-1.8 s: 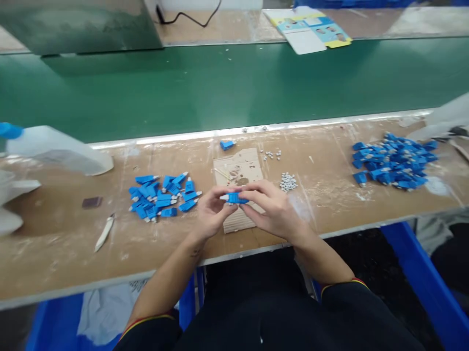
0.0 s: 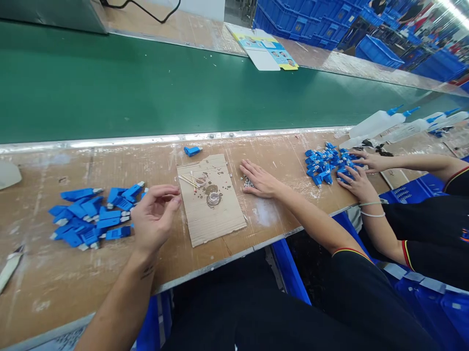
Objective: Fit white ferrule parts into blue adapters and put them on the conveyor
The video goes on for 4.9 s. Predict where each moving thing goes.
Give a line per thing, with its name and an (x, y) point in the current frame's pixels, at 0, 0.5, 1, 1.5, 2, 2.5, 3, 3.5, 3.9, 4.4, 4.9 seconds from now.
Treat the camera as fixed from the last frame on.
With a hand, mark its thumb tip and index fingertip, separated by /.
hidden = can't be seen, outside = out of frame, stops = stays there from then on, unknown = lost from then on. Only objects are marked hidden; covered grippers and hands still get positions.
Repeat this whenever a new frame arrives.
heap of small white ferrules: (248, 182) (244, 176) (239, 177) (244, 178) (241, 175) (239, 172) stops
small white ferrule: hidden hidden hidden hidden hidden hidden hidden hidden (255, 173) (235, 178) (237, 181)
left hand: (179, 196)/(177, 192) (179, 197)/(177, 193) (177, 195)/(177, 192) (188, 220)/(188, 211) (189, 222)/(188, 210) (186, 216)/(186, 207) (145, 210)/(139, 198) (154, 210)/(147, 201) (151, 205)/(151, 204) (156, 207)/(159, 203) (148, 198)/(151, 202)
right hand: (239, 191)/(235, 166) (246, 178)/(242, 160) (231, 183)/(224, 168) (246, 191)/(239, 167) (228, 177)/(225, 176) (245, 163)/(236, 153) (225, 176)/(223, 172) (252, 181)/(252, 181) (253, 171)/(252, 174) (235, 183)/(235, 179) (236, 185)/(237, 183)

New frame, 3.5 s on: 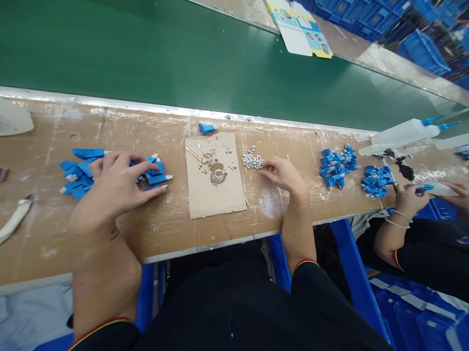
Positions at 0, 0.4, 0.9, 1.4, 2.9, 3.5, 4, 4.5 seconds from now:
blue adapter with white tip: hidden hidden hidden hidden (178, 186) (171, 178) (192, 176) (207, 184)
small white ferrule: hidden (270, 163) (252, 164) (254, 167) (224, 174) (223, 173) (226, 166) (213, 180)
left hand: (162, 182)/(156, 172) (160, 177)/(160, 177) (164, 180)/(167, 177) (158, 169)/(160, 174) (190, 171)/(187, 175) (173, 172)/(170, 171) (191, 172)/(191, 167) (204, 183)/(208, 177)
right hand: (262, 172)/(262, 172) (268, 161)/(266, 164) (251, 168)/(250, 165) (252, 171)/(254, 168) (222, 177)/(217, 177) (223, 173)/(224, 177) (228, 168)/(223, 163) (214, 183)/(211, 181)

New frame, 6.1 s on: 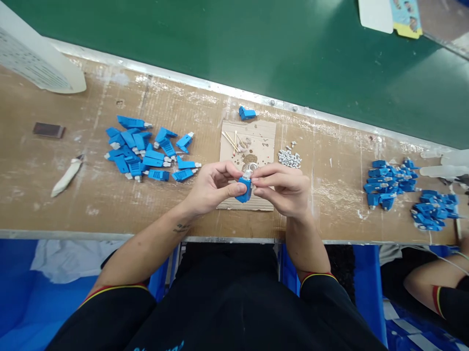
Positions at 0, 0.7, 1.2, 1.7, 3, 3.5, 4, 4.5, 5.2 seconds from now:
blue adapter with white tip: (244, 188) (243, 188) (296, 181) hidden hidden hidden hidden hidden hidden
blue adapter with white tip: (185, 141) (185, 141) (185, 141) (183, 135) hidden (220, 178) (221, 180) (214, 168) (225, 170)
small white ferrule: hidden hidden hidden hidden (256, 183) (243, 173) (243, 171) (261, 166) (267, 163)
left hand: (252, 195)/(237, 183) (255, 198)/(239, 185) (214, 146)/(196, 136) (199, 141)/(189, 136) unknown
right hand: (248, 193)/(248, 190) (247, 193)/(250, 187) (291, 185)/(301, 162) (363, 166)/(360, 162) (260, 183)/(247, 189) (246, 176)/(239, 176) (243, 172)/(238, 174) (263, 165)/(260, 168) (265, 162)/(262, 164)

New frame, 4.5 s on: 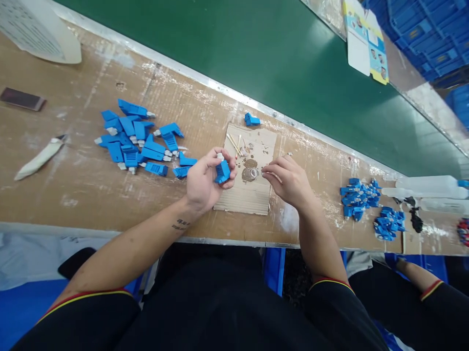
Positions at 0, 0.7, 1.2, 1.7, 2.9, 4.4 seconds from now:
blue adapter with white tip: (222, 170) (233, 172) (240, 172) (228, 169) (252, 184) (255, 197)
small white ferrule: (261, 173) (272, 171) (283, 173) (260, 173) (261, 179) hidden
left hand: (223, 160)/(225, 158) (237, 173)/(237, 163) (255, 175)/(239, 160) (245, 155)/(224, 155) (256, 183)/(251, 172) (261, 200)/(246, 177)
right hand: (264, 172)/(260, 174) (271, 170)/(267, 171) (283, 171)/(277, 171) (261, 172)/(256, 174) (261, 181)/(258, 179) (257, 199)/(252, 183)

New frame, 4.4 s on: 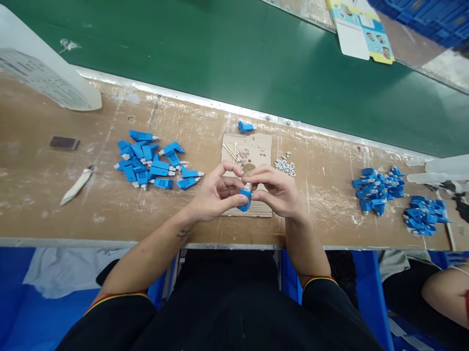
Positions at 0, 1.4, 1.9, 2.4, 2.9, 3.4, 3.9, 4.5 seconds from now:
blue adapter with white tip: (191, 174) (192, 151) (201, 162) (228, 189) (225, 187) (224, 180) (208, 168) (218, 169)
small white ferrule: hidden hidden hidden (256, 188) (245, 188) (263, 177) (255, 173) (271, 171)
left hand: (252, 201)/(239, 181) (190, 145)/(185, 144) (206, 154)/(202, 156) (250, 191)/(241, 191) (250, 188)/(244, 193) (233, 170)/(232, 170) (210, 163)/(211, 160) (220, 163)/(219, 161)
right hand: (248, 200)/(242, 185) (323, 169)/(317, 168) (296, 176)/(292, 178) (257, 190)/(253, 191) (243, 191)/(240, 187) (260, 178)/(256, 177) (259, 174)/(254, 175) (269, 171)/(265, 170)

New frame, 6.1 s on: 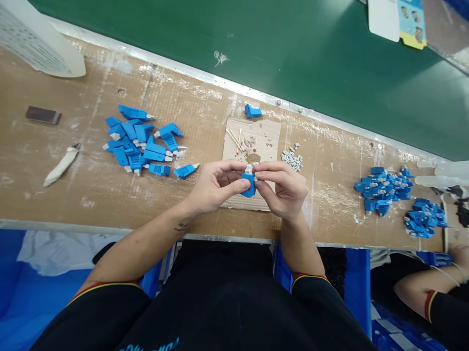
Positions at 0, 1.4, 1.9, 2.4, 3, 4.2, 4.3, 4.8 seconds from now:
blue adapter with white tip: (248, 183) (294, 183) (348, 191) hidden hidden hidden hidden hidden
blue adapter with white tip: (185, 171) hidden (201, 151) (210, 153) (222, 155) (231, 183) (230, 183) (218, 173)
small white ferrule: hidden hidden hidden hidden (299, 167) (250, 188) (251, 188) (264, 167)
left hand: (258, 191)/(251, 176) (234, 174)/(216, 167) (208, 160)/(200, 147) unknown
right hand: (255, 180)/(250, 180) (296, 188)/(297, 174) (347, 188)/(348, 184) (356, 175)/(348, 173) (301, 166)/(296, 168) (251, 190)/(267, 180) (253, 189)/(265, 180) (265, 171)/(274, 164)

